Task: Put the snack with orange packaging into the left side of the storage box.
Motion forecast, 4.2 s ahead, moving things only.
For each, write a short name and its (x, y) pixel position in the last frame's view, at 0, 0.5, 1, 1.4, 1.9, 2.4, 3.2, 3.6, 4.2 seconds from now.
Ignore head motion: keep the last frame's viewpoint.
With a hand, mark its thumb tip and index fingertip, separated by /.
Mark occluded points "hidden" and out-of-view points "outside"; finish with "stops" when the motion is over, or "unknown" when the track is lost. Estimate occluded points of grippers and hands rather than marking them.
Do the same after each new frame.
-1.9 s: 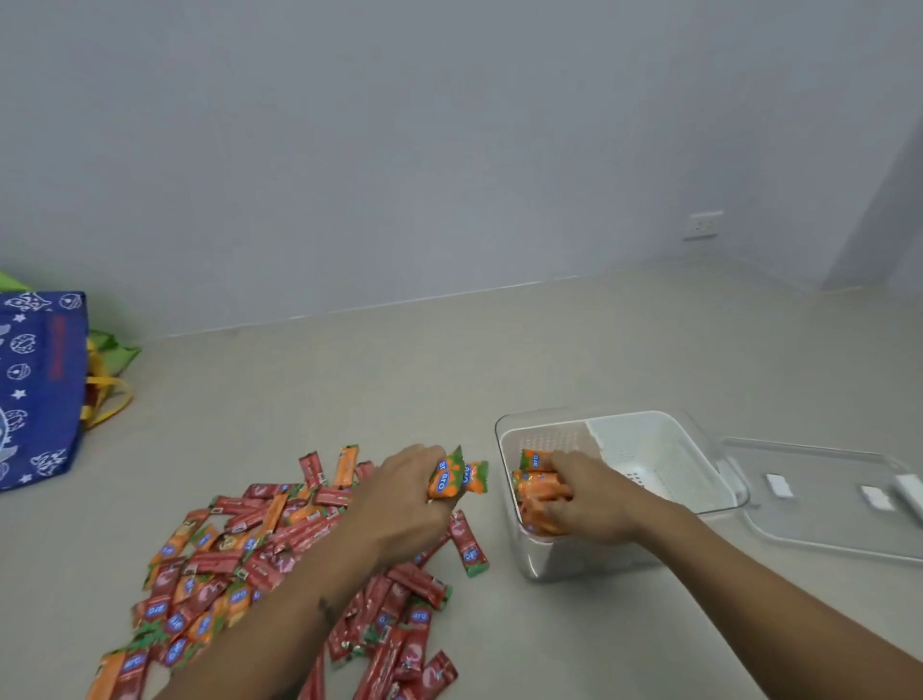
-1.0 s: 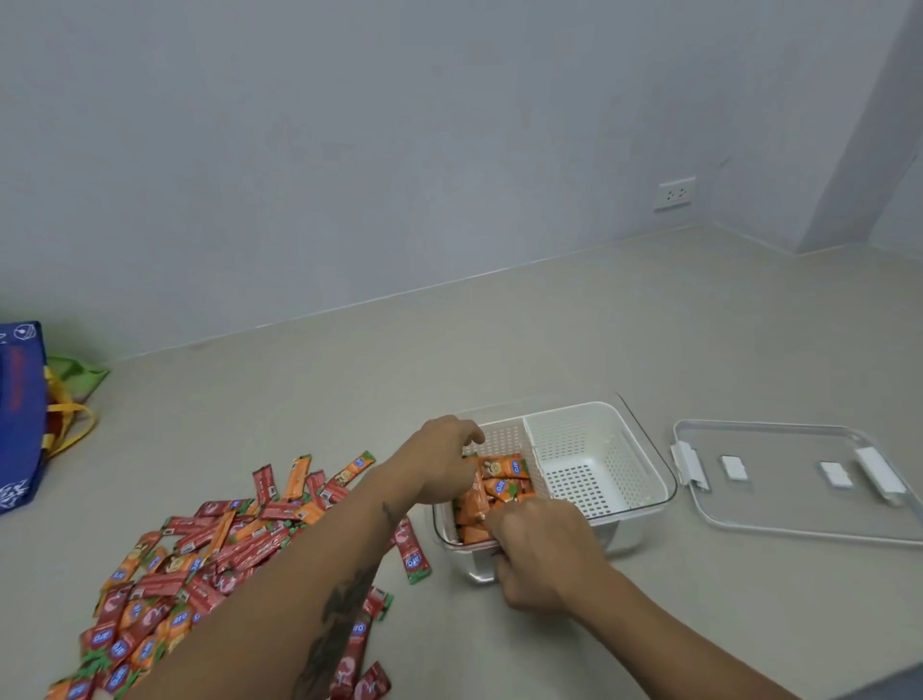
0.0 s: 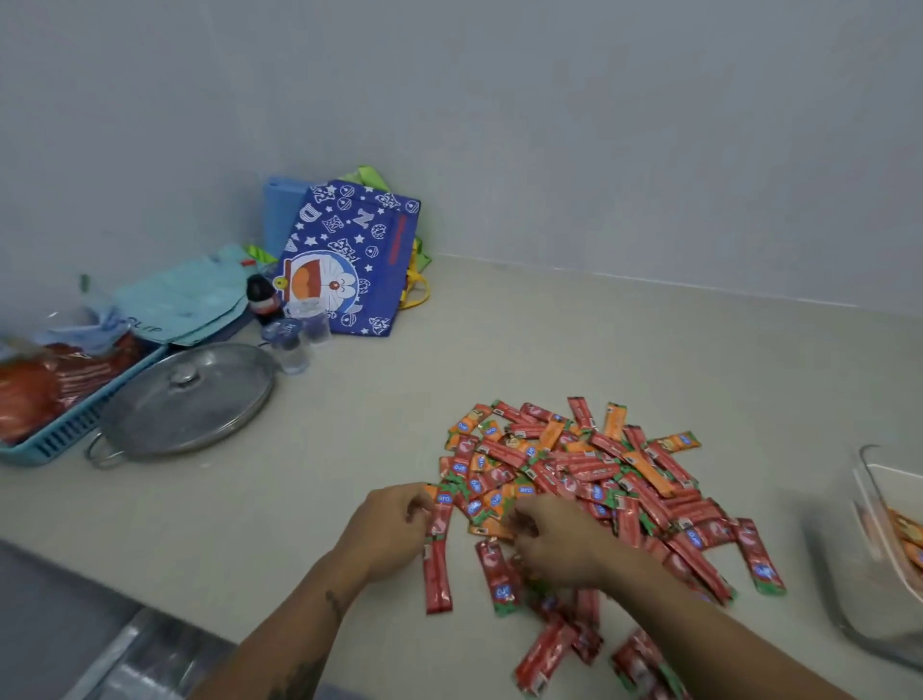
bunch of orange snack packets: (428, 495) (417, 491) (405, 496) (434, 472) (479, 488) (458, 473) (497, 494) (541, 483) outside
bunch of orange snack packets: hidden (487, 529) (482, 528) (524, 464) (519, 484) (520, 498) (549, 519) (633, 501) outside
left hand: (419, 512)/(433, 519) (431, 510)/(424, 484) (400, 505)/(402, 500) (445, 485)/(453, 472) (477, 515)/(491, 472) (465, 487)/(467, 474) (505, 512)/(507, 490) (528, 493)/(552, 474) (842, 508)/(847, 491)
right hand: (521, 535)/(505, 534) (498, 541)/(503, 521) (487, 537)/(490, 525) (530, 467)/(529, 469) (521, 495)/(517, 478) (525, 506)/(523, 502) (550, 530)/(550, 536) (644, 515)/(624, 499) outside

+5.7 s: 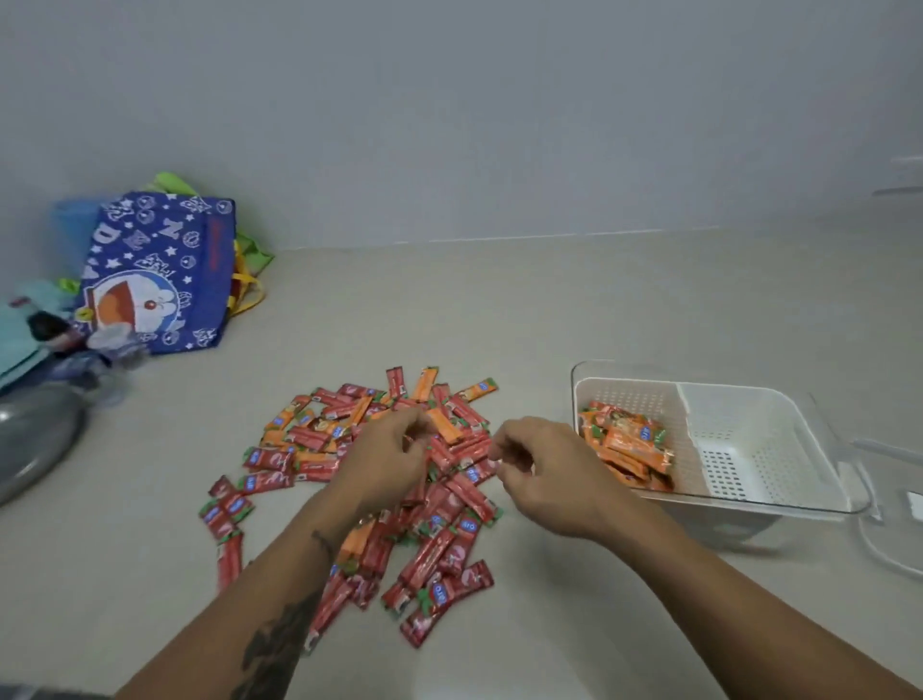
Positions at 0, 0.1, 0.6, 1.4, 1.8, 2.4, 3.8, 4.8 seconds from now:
bunch of orange snack packets: hidden hidden (329, 534) (298, 490) (316, 490) (322, 461) (346, 435) (368, 392)
bunch of orange snack packets: hidden hidden (350, 537) (360, 532) (365, 477) (359, 486) (362, 470) (499, 393)
left hand: (427, 432)/(438, 433) (375, 460)/(385, 460) (326, 538)/(328, 514) (287, 500)/(291, 489) (304, 495)/(318, 441) (305, 475)/(322, 434) (335, 442)/(339, 425) (365, 406)/(372, 385)
right hand: (502, 466)/(493, 462) (456, 491)/(440, 490) (353, 551)/(350, 510) (363, 545)/(376, 513) (374, 487)/(365, 464) (350, 497)/(367, 464) (351, 482)/(368, 459) (508, 413)/(498, 414)

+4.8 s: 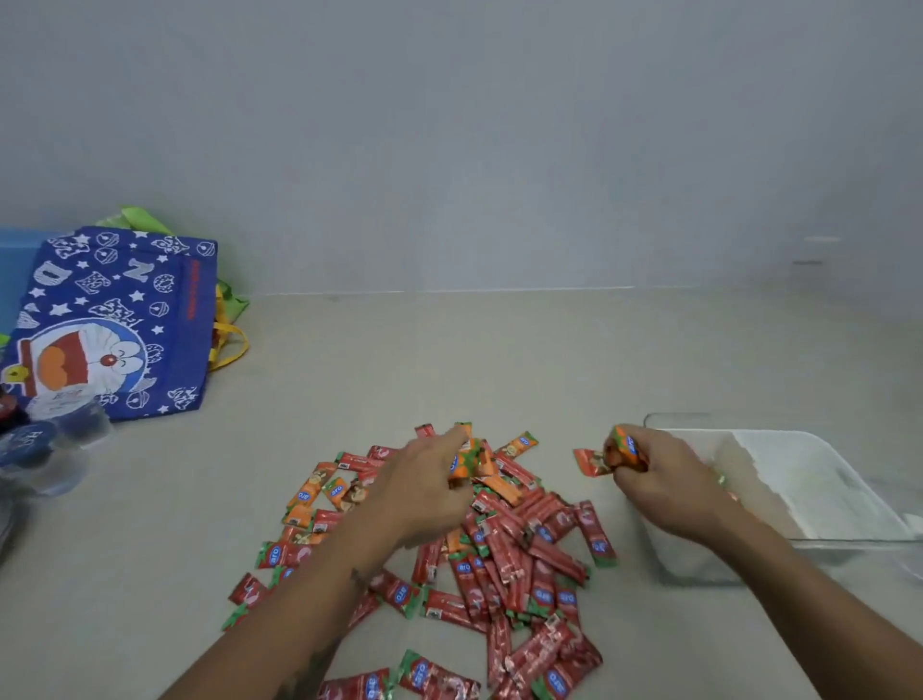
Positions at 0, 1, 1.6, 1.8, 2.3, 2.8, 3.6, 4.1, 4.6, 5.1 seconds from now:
bunch of orange snack packets: (464, 460) (713, 440) (722, 471) hidden hidden hidden hidden hidden hidden hidden
bunch of orange snack packets: (616, 453) (738, 495) hidden hidden hidden hidden hidden hidden hidden hidden
bunch of orange snack packets: hidden hidden hidden hidden hidden (308, 540) (281, 501) (299, 510) (303, 462) (321, 490)
bunch of orange snack packets: hidden hidden hidden hidden hidden (377, 501) (354, 507) (337, 492) (379, 449) (375, 480)
left hand: (465, 476)/(466, 452) (714, 454)/(715, 442) (676, 449)/(683, 440) (593, 475)/(601, 469) (338, 543)/(358, 537) (308, 526)/(309, 527) (280, 521)/(284, 517) (294, 523)/(300, 516) (309, 482)/(304, 466) (308, 510)/(314, 502)
right hand: (626, 473)/(625, 475) (757, 559)/(740, 544) (757, 529)/(741, 523) (679, 495)/(664, 486) (433, 533)/(416, 531) (391, 541)/(394, 504) (350, 502)/(366, 483) (337, 500)/(350, 487) (391, 468)/(370, 454) (380, 489)/(383, 482)

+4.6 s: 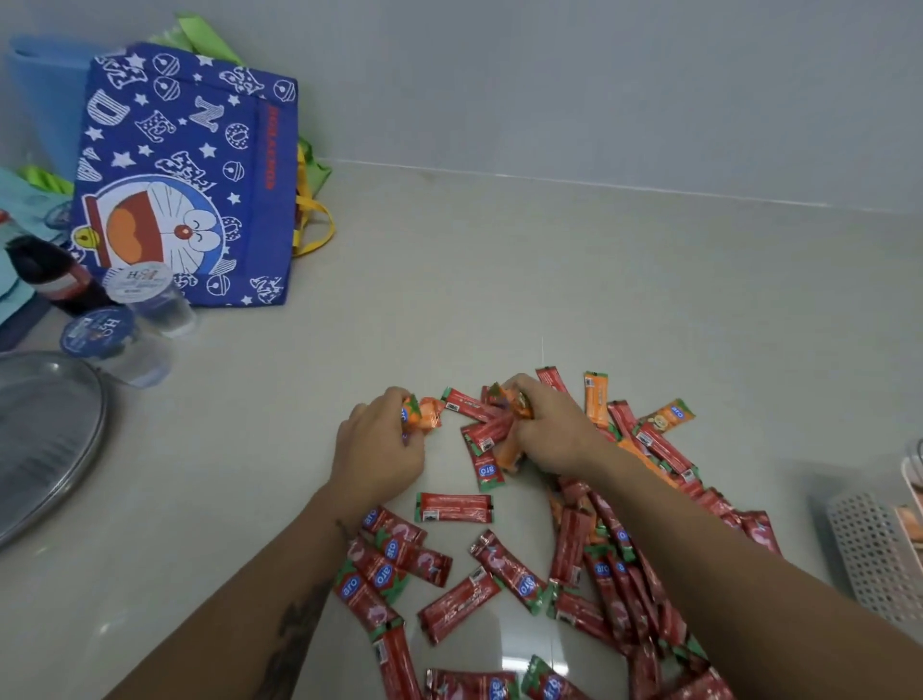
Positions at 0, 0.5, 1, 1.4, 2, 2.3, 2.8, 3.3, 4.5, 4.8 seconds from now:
bunch of orange snack packets: (420, 413) (441, 454) (707, 482) outside outside outside outside hidden hidden hidden
bunch of orange snack packets: (511, 407) (500, 443) (895, 438) outside outside outside hidden hidden hidden hidden
bunch of orange snack packets: hidden hidden hidden hidden hidden hidden hidden (584, 536) (523, 471) (598, 476)
bunch of orange snack packets: hidden hidden hidden hidden hidden hidden hidden hidden (589, 513) (671, 439)
left hand: (418, 427)/(411, 405) (417, 463)/(423, 453) (661, 469)/(649, 471) outside outside outside (674, 493)/(687, 490) (590, 540)/(587, 506) (514, 477)/(522, 469) (601, 490)/(607, 457)
right hand: (522, 432)/(498, 411) (507, 457)/(507, 444) (862, 465)/(839, 461) outside outside outside (891, 610)/(895, 615) (652, 583)/(617, 561) (613, 532)/(614, 532) (677, 457)/(683, 443)

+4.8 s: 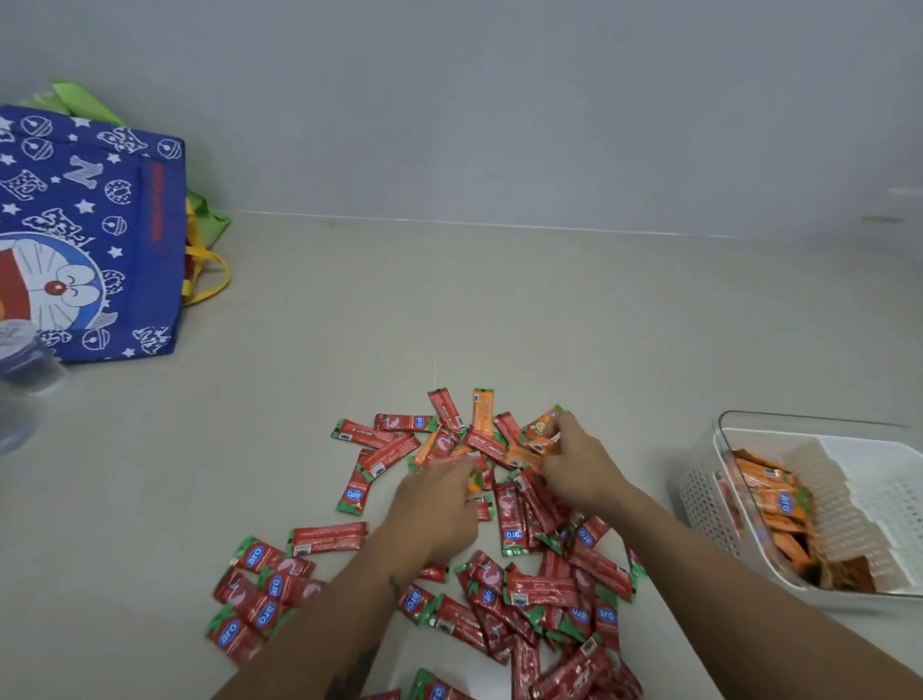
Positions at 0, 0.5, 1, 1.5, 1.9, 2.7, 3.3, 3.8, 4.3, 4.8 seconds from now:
bunch of orange snack packets: (475, 482) (463, 473) (445, 452) (435, 440) (424, 435) (488, 414) (443, 422) (517, 458) (793, 486) (856, 480)
bunch of orange snack packets: (535, 440) (512, 488) (516, 407) (549, 423) (477, 462) (593, 443) (557, 479) (768, 481) (881, 524) (849, 549)
left hand: (477, 495)/(483, 464) (465, 479)/(468, 437) (474, 464)/(423, 432) (436, 444)/(423, 427) (422, 443)/(420, 452) (478, 418)/(488, 403) (438, 429)/(429, 441) (509, 472)/(514, 459) (769, 505)/(767, 509) (853, 502)/(854, 504)
right hand: (542, 456)/(545, 442) (510, 504)/(519, 505) (515, 431)/(513, 434) (555, 434)/(559, 421) (487, 477)/(483, 461) (587, 464)/(585, 472) (563, 508)/(544, 480) (770, 515)/(753, 507) (913, 572)/(877, 537) (877, 568)/(850, 558)

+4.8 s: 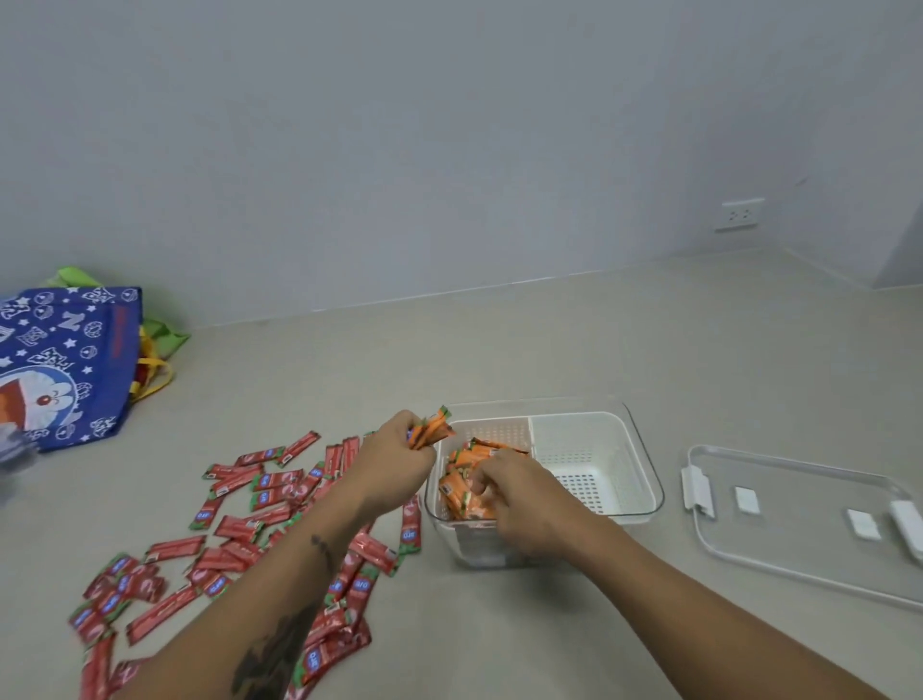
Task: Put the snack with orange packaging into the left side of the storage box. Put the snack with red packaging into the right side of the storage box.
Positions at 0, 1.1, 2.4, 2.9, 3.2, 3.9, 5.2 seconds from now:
bunch of red snack packets: hidden hidden (287, 566) (278, 563) (263, 535) (355, 428) (577, 452)
bunch of red snack packets: hidden hidden (329, 571) (332, 567) (346, 545) (485, 413) (597, 478)
left hand: (430, 445)/(429, 446) (350, 481)/(368, 459) (260, 582)/(273, 547) (247, 586)/(260, 569) (236, 564)/(240, 554) (332, 450)/(330, 451) (573, 451)/(564, 418)
right hand: (495, 501)/(474, 495) (426, 501)/(416, 493) (327, 601)/(325, 532) (329, 600)/(330, 546) (338, 564)/(346, 531) (490, 437)/(491, 446) (597, 535)/(595, 523)

